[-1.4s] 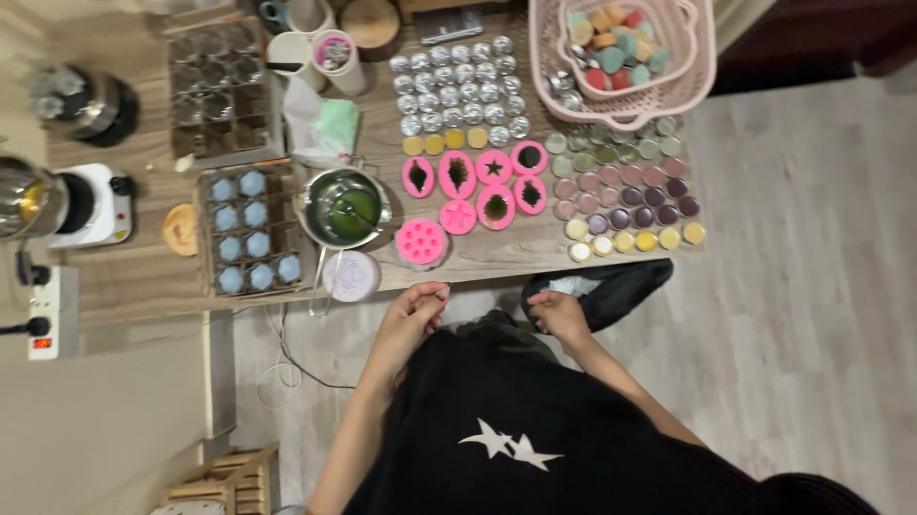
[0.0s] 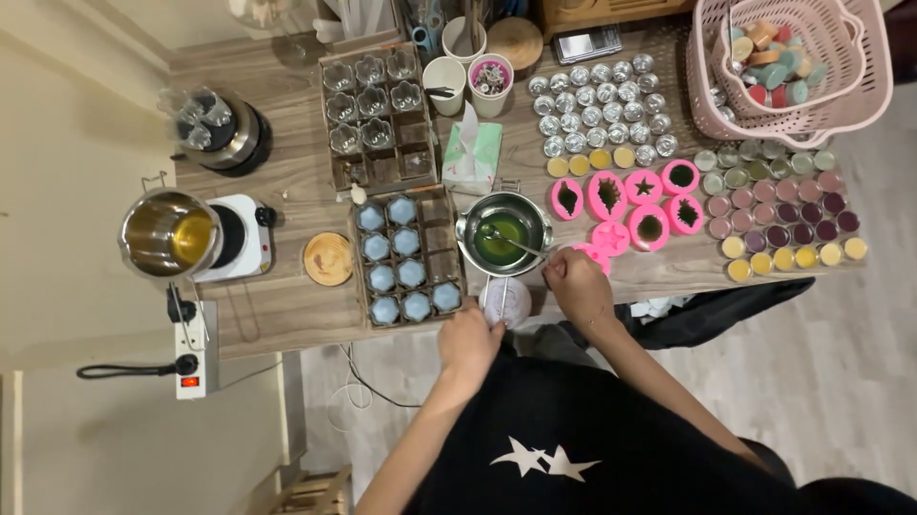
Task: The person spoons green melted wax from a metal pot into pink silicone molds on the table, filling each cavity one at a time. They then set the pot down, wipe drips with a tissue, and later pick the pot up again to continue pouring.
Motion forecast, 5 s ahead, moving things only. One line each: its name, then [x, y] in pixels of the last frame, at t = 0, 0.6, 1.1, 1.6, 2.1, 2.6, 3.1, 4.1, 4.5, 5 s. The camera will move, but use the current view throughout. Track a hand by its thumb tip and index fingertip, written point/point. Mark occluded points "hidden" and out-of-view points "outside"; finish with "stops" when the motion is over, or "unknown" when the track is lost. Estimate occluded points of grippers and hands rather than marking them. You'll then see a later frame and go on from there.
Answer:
steel pot of green wax: [504, 233] [479, 229] [467, 219] [480, 221] [480, 222] [495, 220] [510, 226] [505, 236] [521, 238] [552, 246]
metal spoon: [516, 245] [485, 233] [480, 227] [495, 216] [497, 220] [501, 229] [516, 231] [514, 240] [528, 244] [549, 253]
round pink multi-cavity mold: [592, 259] [592, 259] [592, 259] [555, 266] [651, 264] [698, 260] [735, 262] stops
white translucent silicone mold: hidden hidden hidden hidden [558, 273] [558, 273] [558, 273] [571, 253] [587, 245] hidden
left hand: [501, 324]/[476, 321] [474, 322]/[463, 308] [463, 280]/[470, 294] [471, 287]/[454, 304] [470, 305]/[455, 325] [493, 301]/[481, 326] [517, 306]/[509, 331] [515, 317]/[508, 347] [520, 317]/[519, 346] [542, 323]/[535, 351]
right hand: [544, 269]/[553, 265] [515, 248]/[524, 252] [501, 236]/[509, 231] [536, 285]/[580, 251] [617, 282]/[674, 259] [657, 273]/[705, 258] [606, 290]/[606, 282] [583, 264]/[583, 267] [591, 272]/[603, 273] [600, 263]/[614, 269]

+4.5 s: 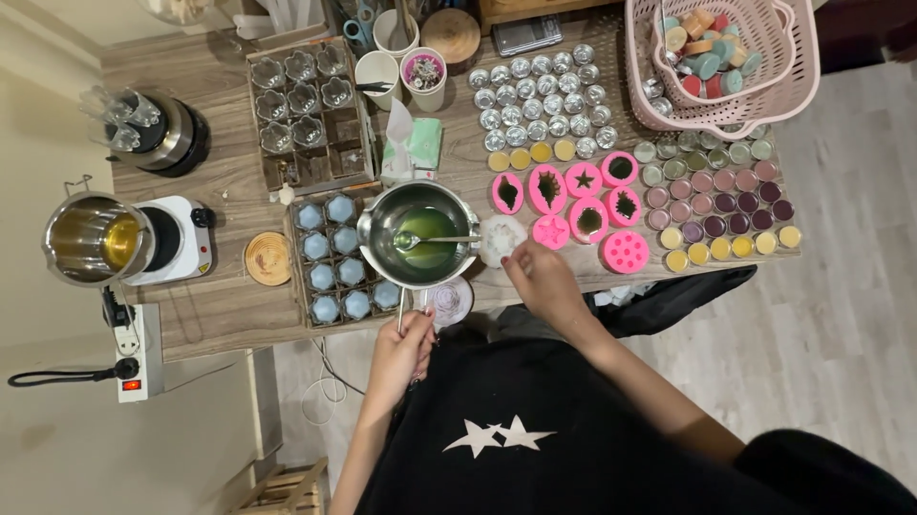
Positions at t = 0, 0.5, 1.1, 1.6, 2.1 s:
steel pot of green wax: [418, 235] [456, 241] [483, 241] [494, 235] [495, 218]
metal spoon: [437, 240] [470, 248] [483, 236] [499, 244] [581, 218]
left hand: [425, 313]/[424, 342] [452, 318]/[446, 346] [474, 313]/[465, 340] [487, 307]/[476, 335] [493, 287]/[475, 314]
right hand: [503, 266]/[517, 267] [509, 257]/[526, 263] [515, 242]/[521, 241] [529, 239]/[517, 231] [635, 220]/[618, 217]

